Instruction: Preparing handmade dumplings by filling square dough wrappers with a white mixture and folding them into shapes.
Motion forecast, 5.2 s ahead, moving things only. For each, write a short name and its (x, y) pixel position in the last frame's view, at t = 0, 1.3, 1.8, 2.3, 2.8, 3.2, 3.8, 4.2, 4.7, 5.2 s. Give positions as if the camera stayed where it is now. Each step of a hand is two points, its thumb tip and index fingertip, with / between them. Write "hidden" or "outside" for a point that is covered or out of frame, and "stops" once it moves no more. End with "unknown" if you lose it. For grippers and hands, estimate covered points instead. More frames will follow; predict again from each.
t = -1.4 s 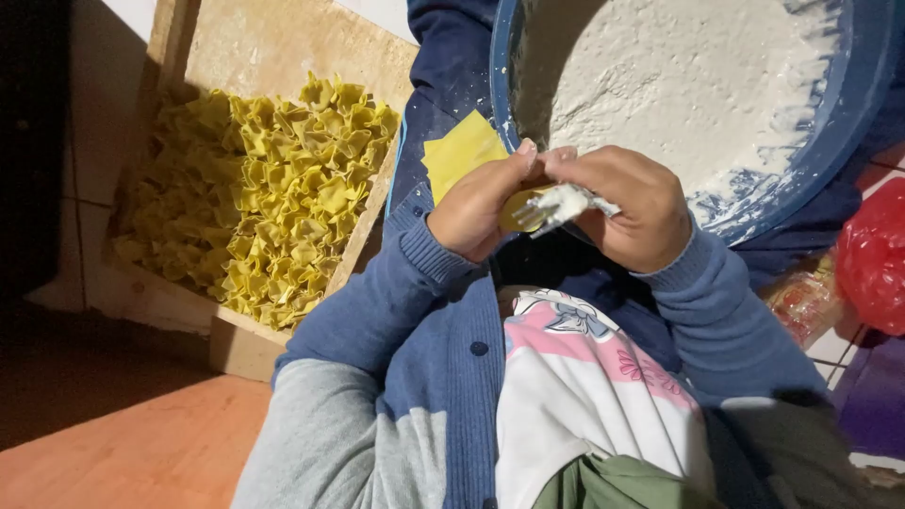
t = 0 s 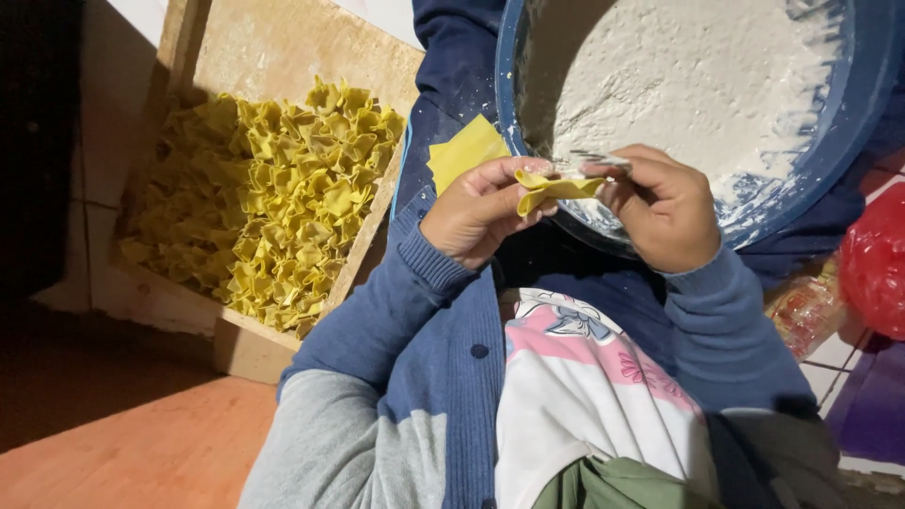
metal fork: (594, 160) (555, 170) (611, 153) (603, 150) (606, 154) (605, 170) (573, 178) (575, 164) (618, 172) (582, 207)
yellow dumpling wrapper: (554, 188) (533, 188) (290, 76) hidden hidden hidden hidden hidden hidden hidden
yellow dumpling wrapper: (468, 153) (468, 153) (468, 153) (468, 153) (493, 159) (498, 168) (466, 142) (529, 155) (519, 139) (569, 189)
left hand: (532, 188)/(542, 167) (537, 199)/(528, 161) (294, 75)/(284, 76) (328, 86)/(311, 64) (492, 209)/(494, 203) (482, 190)/(479, 186) (426, 122)/(446, 99) (491, 128)/(520, 110) (468, 114)/(502, 111) (542, 145)/(575, 149)
right hand: (595, 182)/(589, 175) (564, 187)/(560, 177) (602, 179)/(601, 170) (626, 178)/(619, 160) (639, 168)/(626, 155) (638, 182)/(624, 178) (598, 193)/(589, 183) (594, 189)/(592, 177) (614, 186)/(618, 173) (573, 184)/(585, 167)

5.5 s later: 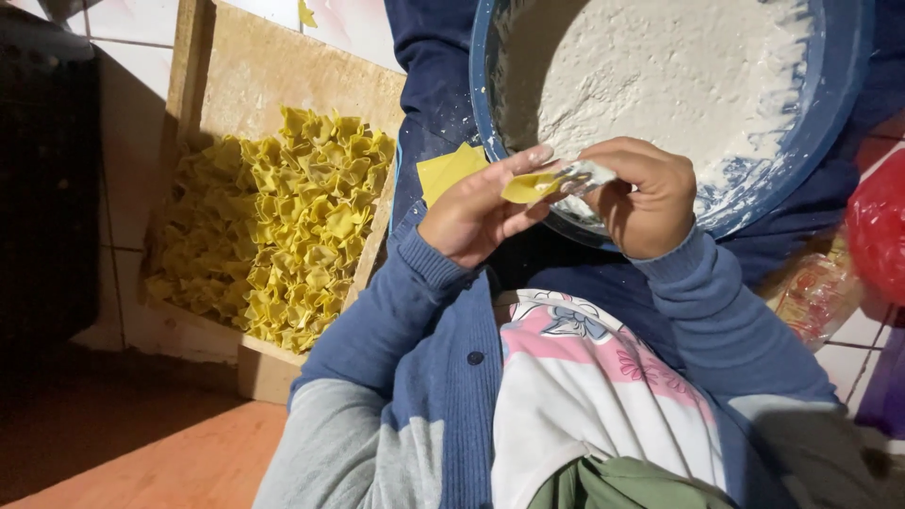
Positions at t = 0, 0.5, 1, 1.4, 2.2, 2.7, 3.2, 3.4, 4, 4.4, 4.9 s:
metal fork: (587, 175) (557, 216) (584, 180) (617, 166) (549, 193) (583, 153) (599, 148) (592, 147) (586, 160) (595, 173) (568, 190)
yellow dumpling wrapper: (534, 185) (534, 191) (543, 201) (560, 199) (553, 188) (321, 124) (282, 107) hidden hidden hidden hidden
yellow dumpling wrapper: (450, 171) (450, 171) (450, 171) (450, 171) (450, 171) (450, 171) (450, 171) (450, 171) (479, 183) (443, 175) (467, 162)
left hand: (510, 170)/(539, 150) (543, 203)/(543, 178) (526, 200)/(535, 178) (542, 206)/(542, 183) (542, 207)/(551, 192) (320, 119)/(311, 119) (280, 110)/(273, 113) (290, 106)/(272, 94) (494, 221)/(490, 216) (417, 168)/(419, 170) (446, 167)/(448, 143)
right hand: (571, 172)/(574, 169) (539, 201)/(547, 199) (576, 190)/(575, 183) (589, 189)/(589, 193) (558, 189)/(550, 193) (583, 182)/(573, 165) (592, 176)/(587, 164) (607, 172)/(599, 158) (622, 169)/(611, 170) (623, 182)/(616, 183) (593, 203)/(586, 197)

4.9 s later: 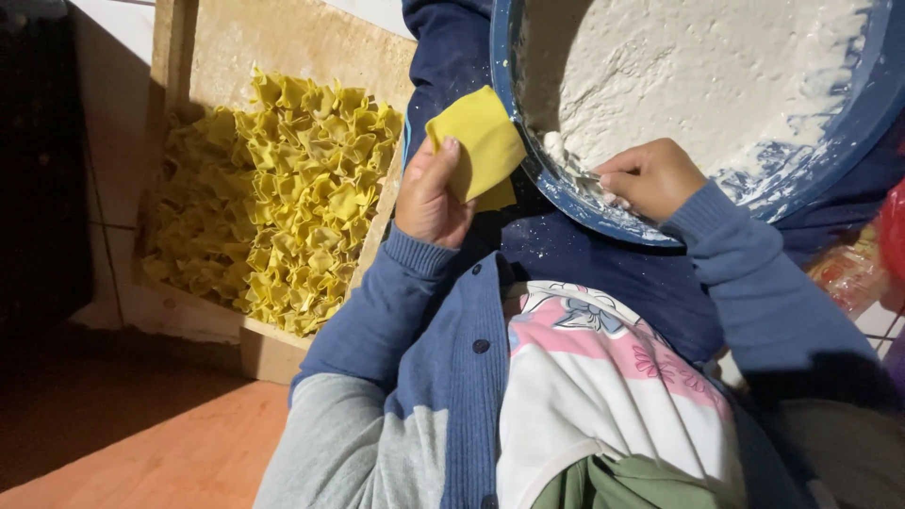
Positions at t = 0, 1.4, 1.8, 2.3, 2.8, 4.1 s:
metal fork: (583, 170) (563, 194) (608, 160) (581, 200) (639, 145) (605, 121)
yellow dumpling wrapper: (477, 141) (539, 175) (546, 173) (556, 175) (564, 177) (343, 117)
left hand: (454, 145)/(456, 119) (519, 141)/(557, 145) (528, 160)/(560, 142) (552, 179)/(555, 160) (537, 174)/(549, 156) (359, 117)/(341, 112)
right hand: (609, 185)/(602, 178) (567, 167)/(566, 170) (587, 169)/(597, 146) (577, 177)/(569, 180) (603, 176)/(600, 173) (598, 161)/(595, 136)

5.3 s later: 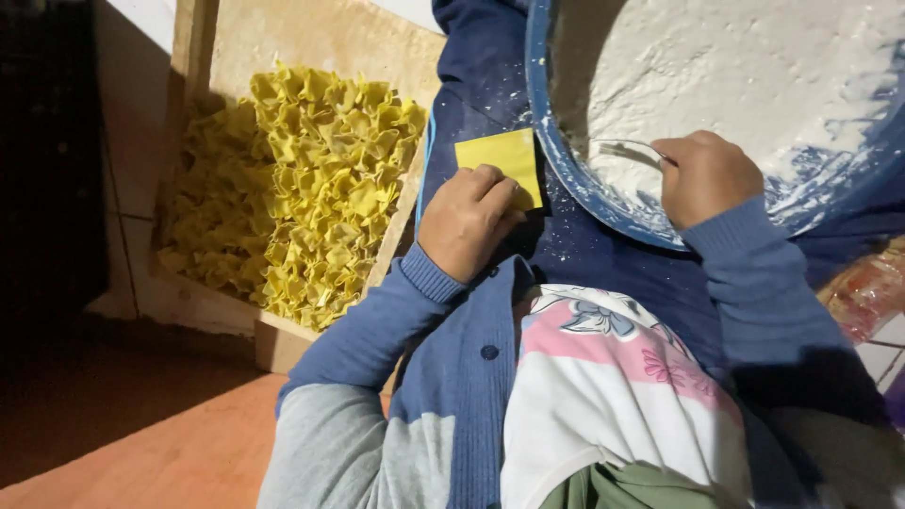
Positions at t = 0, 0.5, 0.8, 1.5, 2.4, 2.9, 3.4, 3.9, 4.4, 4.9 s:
metal fork: (633, 148) (639, 160) (614, 180) (599, 175) (594, 153) (602, 196) (621, 172) (614, 200) (634, 183) (670, 155)
yellow dumpling wrapper: (501, 163) (507, 161) (515, 166) (435, 146) (550, 131) (594, 157) (578, 190) (608, 172) (597, 187) (624, 183)
left hand: (515, 217)/(518, 196) (522, 202)/(519, 193) (509, 179)/(505, 181) (377, 133)/(406, 113) (495, 108)/(532, 91) (526, 116)/(590, 121) (553, 131)/(594, 129) (587, 177)/(590, 150) (576, 181)/(583, 159) (588, 186)/(587, 160)
right hand: (673, 165)/(659, 148) (679, 179)/(670, 180) (643, 179)/(632, 180) (627, 180)/(620, 176) (635, 172)/(628, 162) (616, 164)/(609, 168) (600, 177)/(612, 173) (611, 179)/(608, 173) (619, 178)/(619, 164) (636, 173)/(630, 174)

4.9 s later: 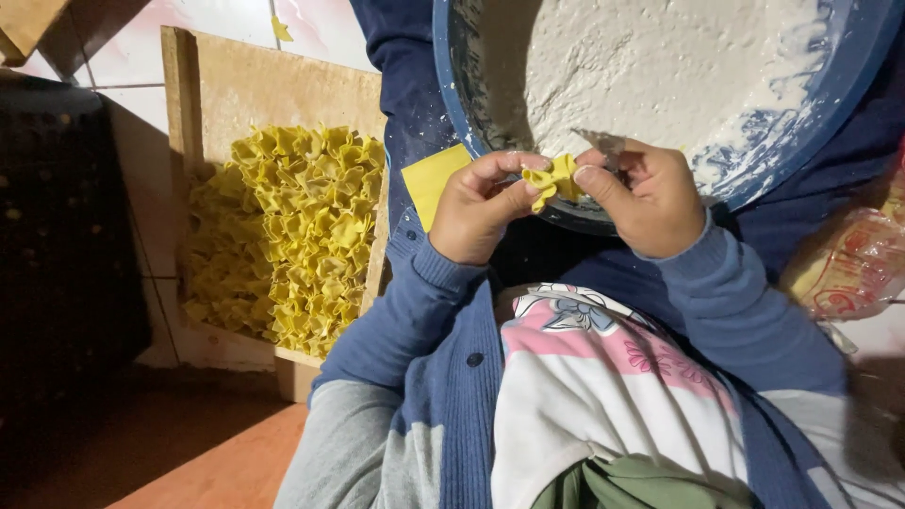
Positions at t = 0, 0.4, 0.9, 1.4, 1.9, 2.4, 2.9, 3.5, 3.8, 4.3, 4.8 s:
metal fork: (605, 146) (559, 151) (509, 171) (542, 134) (548, 137) (575, 122) (522, 166) (473, 162) (475, 157) (483, 147) (494, 163)
yellow dumpling wrapper: (553, 180) (549, 161) (484, 188) (225, 148) hidden hidden hidden hidden hidden hidden hidden
stack of yellow wrappers: (433, 181) (433, 181) (433, 181) (433, 181) (433, 181) (433, 181) (466, 184) (455, 170) (456, 172) (457, 169) (420, 168)
left hand: (538, 187)/(536, 163) (540, 185)/(537, 156) (502, 201)/(484, 161) (236, 142)/(226, 147) (239, 136)/(229, 137) (470, 225)/(462, 205) (469, 201)/(466, 192) (464, 202)/(463, 195) (463, 198)/(463, 191) (464, 190)/(460, 181) (344, 174)/(348, 165)
right hand: (577, 168)/(573, 170) (551, 168)/(558, 159) (512, 181)/(512, 158) (558, 150)/(552, 136) (554, 151)/(547, 137) (607, 147)/(592, 130) (550, 192)/(546, 178) (471, 194)/(479, 189) (474, 189)/(481, 193) (464, 189)/(476, 181) (503, 182)/(513, 185)

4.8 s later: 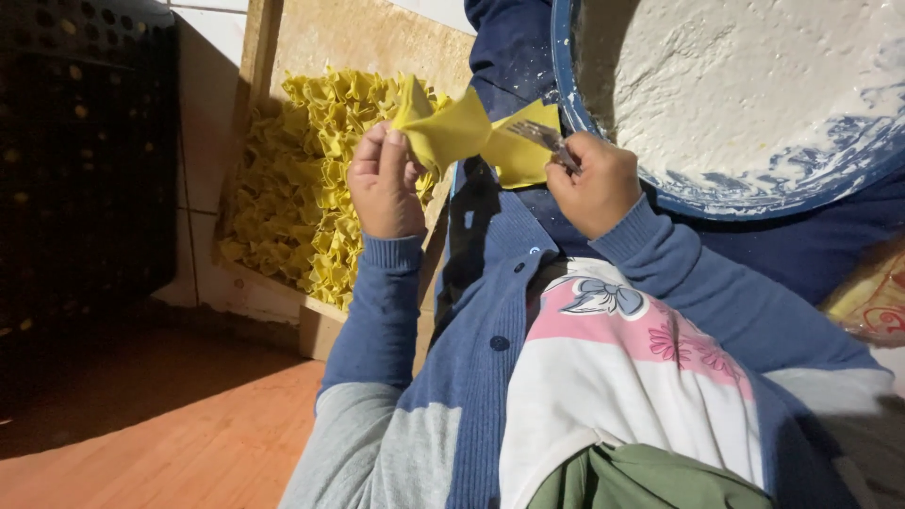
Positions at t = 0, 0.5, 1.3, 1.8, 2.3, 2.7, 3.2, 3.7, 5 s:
metal fork: (549, 140) (539, 134) (540, 135) (562, 133) (531, 142) (534, 144) (536, 146) (541, 137) (531, 128)
stack of yellow wrappers: (474, 134) (501, 140) (512, 146) (495, 145) (513, 145) (517, 146) (517, 146) (517, 147) (502, 138)
left hand: (395, 130)/(399, 122) (489, 161)/(485, 154) (508, 171)/(512, 165) (444, 143)/(441, 142) (503, 170)/(504, 170) (525, 181)/(523, 175) (521, 179)/(518, 176) (518, 172)/(514, 167) (522, 165)/(512, 157)
right hand: (555, 161)/(565, 166) (519, 167)/(529, 165) (531, 161)/(534, 162) (566, 151)/(578, 162) (516, 178)/(537, 177) (535, 161)/(550, 180) (533, 164)/(543, 175) (540, 159)/(546, 167) (527, 161)/(523, 164)

